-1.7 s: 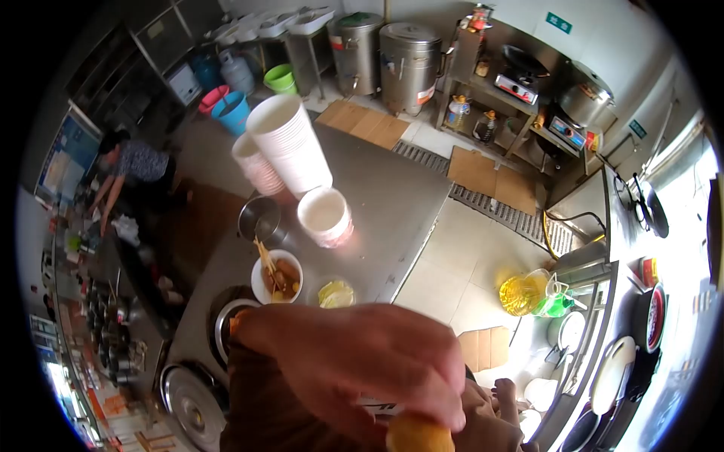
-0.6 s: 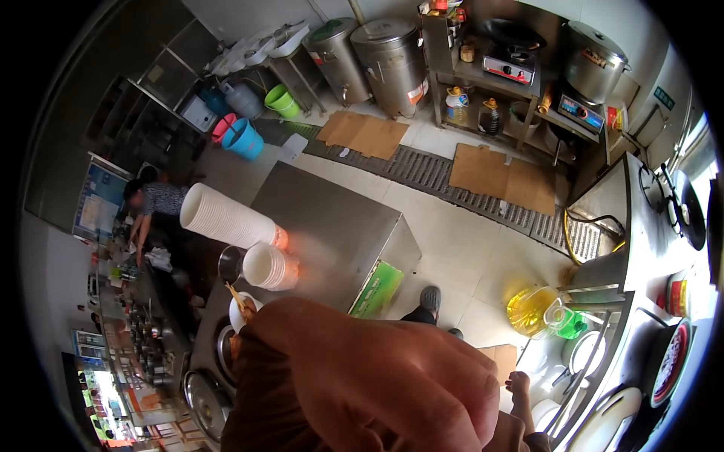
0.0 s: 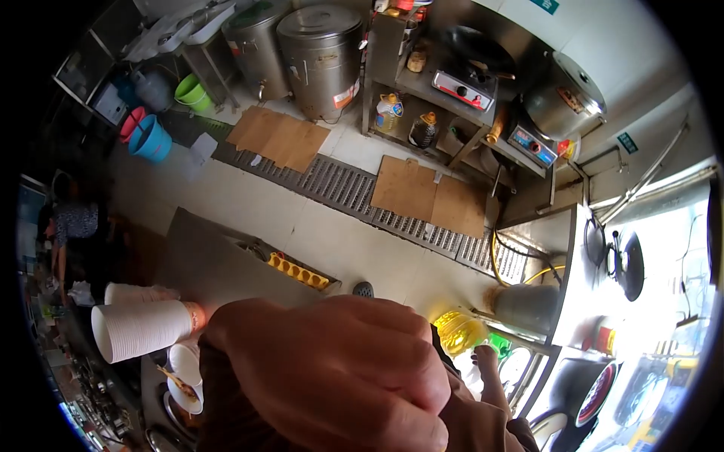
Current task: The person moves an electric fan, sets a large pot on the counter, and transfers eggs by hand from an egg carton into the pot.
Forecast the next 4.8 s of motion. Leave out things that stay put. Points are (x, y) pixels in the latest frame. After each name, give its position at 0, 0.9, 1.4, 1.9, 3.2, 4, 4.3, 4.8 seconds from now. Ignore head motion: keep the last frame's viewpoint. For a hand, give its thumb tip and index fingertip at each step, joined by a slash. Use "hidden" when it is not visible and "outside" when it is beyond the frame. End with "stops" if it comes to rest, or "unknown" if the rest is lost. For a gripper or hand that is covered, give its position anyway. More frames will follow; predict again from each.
small round yellow piece of food: hidden (173, 158) (118, 117) (93, 115) (54, 156) (52, 137) (50, 135) (46, 144)
left hand: (400, 451)/(439, 439) (186, 164)/(167, 154) (119, 118)/(115, 120) (93, 111)/(92, 119) (55, 155)/(52, 159) (53, 136)/(51, 137) (51, 135)/(49, 136) (46, 143)/(45, 145)
right hand: (477, 348)/(475, 348) (423, 146)/(426, 147) (321, 116)/(324, 119) (233, 96)/(241, 96) (106, 124)/(108, 124) (107, 126)/(107, 126) (98, 111)/(100, 112) (99, 127)/(101, 127)

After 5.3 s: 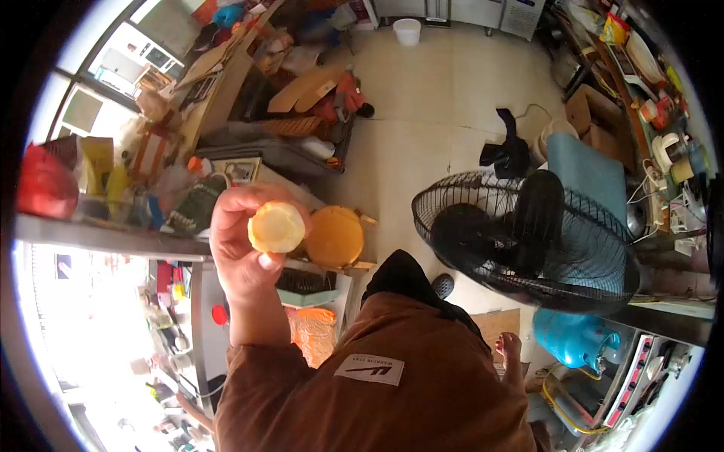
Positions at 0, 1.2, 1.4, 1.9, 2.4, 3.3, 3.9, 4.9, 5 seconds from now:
small round yellow piece of food: (277, 227) (330, 29) (342, 11) outside outside (492, 16) (485, 25) (470, 17) (469, 16)
small green box fan: (305, 287) (305, 287) (305, 287) (305, 287) (305, 287) (284, 290) (306, 229) (303, 239) (304, 237)
left hand: (273, 262)/(265, 191) (321, 39)/(336, 20) (328, 18)/(347, 2) outside outside/(524, 2) (488, 4)/(508, 26) (476, 15)/(492, 33) (462, 8)/(485, 29) (458, 8)/(481, 28)
right hand: (502, 333)/(501, 334) (444, 315)/(441, 318) (414, 324)/(414, 328) (394, 237)/(392, 241) (387, 179)/(382, 180) (258, 290)/(265, 308) (286, 229)/(288, 235) (278, 229)/(273, 238) (285, 223)/(276, 238)

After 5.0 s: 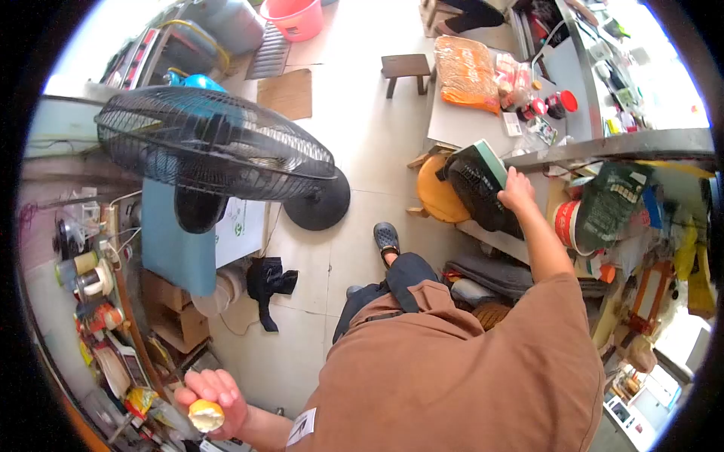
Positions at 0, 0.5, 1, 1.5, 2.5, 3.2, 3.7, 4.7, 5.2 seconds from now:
small round yellow piece of food: (206, 416) (210, 425) outside hidden hidden hidden hidden hidden hidden
large metal pot with black handles: hidden hidden (146, 246) (146, 246) (146, 246) hidden hidden (152, 289) (198, 368)
metal pot lid with black knob: hidden hidden (135, 254) (135, 254) (135, 254) hidden hidden (137, 292) (182, 368)
left hand: (218, 431)/(194, 396) (200, 435)/(205, 413) outside outside (173, 375)/(183, 368) (152, 254)/(157, 253) (149, 244)/(155, 240) (156, 317)/(160, 318) (205, 392)/(208, 393)
right hand: (503, 193)/(513, 174) (473, 187)/(478, 165) (373, 270)/(369, 257) (339, 317)/(338, 304) (177, 309)/(174, 304) (164, 251)/(157, 241) (163, 250)/(159, 240) (159, 254)/(156, 244) (270, 330)/(269, 323)

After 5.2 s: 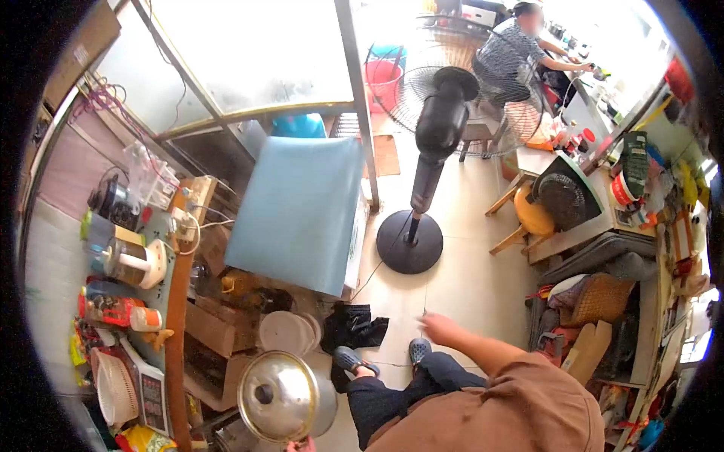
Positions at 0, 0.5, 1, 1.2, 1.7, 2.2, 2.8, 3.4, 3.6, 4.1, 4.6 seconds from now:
black pedestal fan: (449, 102) (449, 102) (449, 102) (449, 102) (449, 102) (447, 103) (432, 112) (435, 113) (430, 122) (414, 173) (405, 218)
large metal pot with black handles: (296, 400) (356, 379) (487, 324) (531, 306) (557, 282) (561, 261) (569, 247) (565, 251) (562, 259) (568, 269) (574, 277)
metal pot lid with black knob: (273, 395) (357, 390) (521, 326) (555, 304) (564, 284) (559, 269) (568, 258) (564, 260) (562, 267) (567, 274) (573, 280)
left hand: (289, 441)/(294, 444) (340, 423)/(341, 425) (428, 376)/(429, 375) (477, 347)/(478, 345) (524, 273)/(520, 275) (463, 168)/(440, 159) (442, 152)/(429, 152) (447, 153)/(438, 149) (441, 164)/(433, 159) (424, 211)/(415, 207) (419, 252)/(402, 248)
right hand: (425, 330)/(421, 323) (497, 320)/(499, 306) (540, 277)/(537, 271) (568, 264)/(564, 264) (587, 283)/(580, 287) (597, 293)/(596, 298) (600, 287)/(598, 290) (597, 290)/(596, 294) (595, 297)/(593, 300) (598, 305)/(596, 309) (603, 307)/(601, 314)

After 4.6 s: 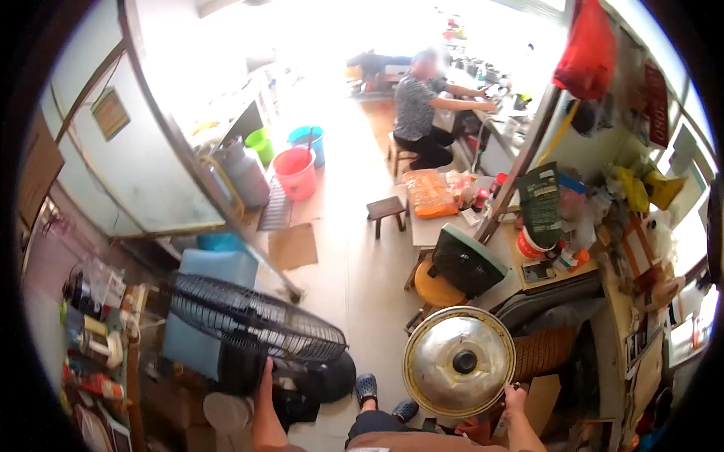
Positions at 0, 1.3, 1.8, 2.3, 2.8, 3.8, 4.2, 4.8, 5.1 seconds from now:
black pedestal fan: (249, 334) (243, 341) (251, 361) (256, 372) (256, 372) hidden hidden hidden hidden
large metal pot with black handles: (458, 362) (423, 282) (367, 230) (337, 208) (342, 167) (362, 91) (358, 77) (337, 65) (323, 56)
metal pot lid with black knob: (463, 362) (426, 281) (367, 224) (334, 203) (340, 164) (362, 90) (358, 76) (337, 64) (323, 56)
left hand: (269, 359)/(263, 354) (267, 367)/(263, 373) (282, 395)/(277, 395) (326, 369)/(326, 373) (293, 268)/(293, 272) (294, 132)/(291, 137) (292, 114)/(291, 117) (299, 90)/(298, 93) (296, 89)/(297, 89)
right hand: (507, 383)/(506, 391) (482, 294)/(481, 299) (419, 234)/(417, 237) (375, 206)/(375, 209) (371, 167)/(372, 170) (378, 92)/(378, 93) (370, 75)/(370, 76) (348, 64)/(348, 65) (334, 54)/(334, 54)

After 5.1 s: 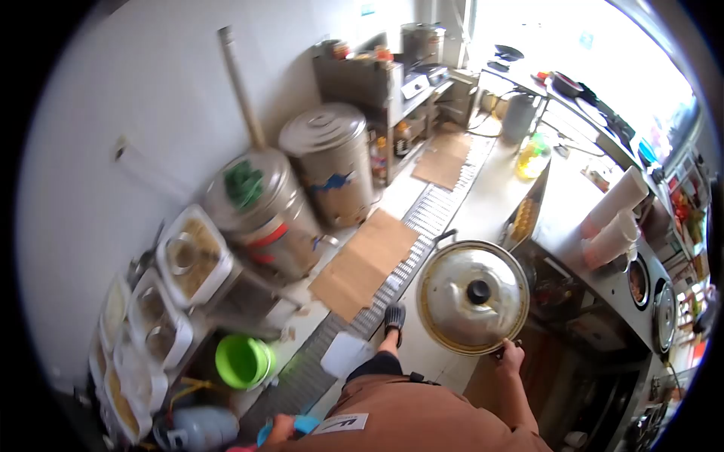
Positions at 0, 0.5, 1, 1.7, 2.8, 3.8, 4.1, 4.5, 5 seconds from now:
large metal pot with black handles: (472, 298) (475, 177) (508, 116) (564, 117) (615, 157) (649, 201) (666, 218) (683, 242) (694, 276)
metal pot lid with black knob: (476, 294) (472, 191) (502, 130) (558, 130) (616, 140) (583, 108) stops
left hand: (295, 414)/(295, 419) (354, 188)/(353, 189) (404, 180)/(398, 184) (547, 91)/(548, 89) (619, 130)/(620, 130) (600, 111)/(598, 108) (620, 140)/(619, 137) (647, 180)/(647, 177) (684, 226)/(685, 226)
right hand: (505, 339)/(503, 340) (506, 207)/(506, 209) (527, 135)/(528, 137) (569, 132)/(567, 133) (620, 159)/(619, 160) (647, 204)/(646, 203) (665, 223)/(664, 222) (683, 244)/(682, 244) (694, 277)/(693, 277)

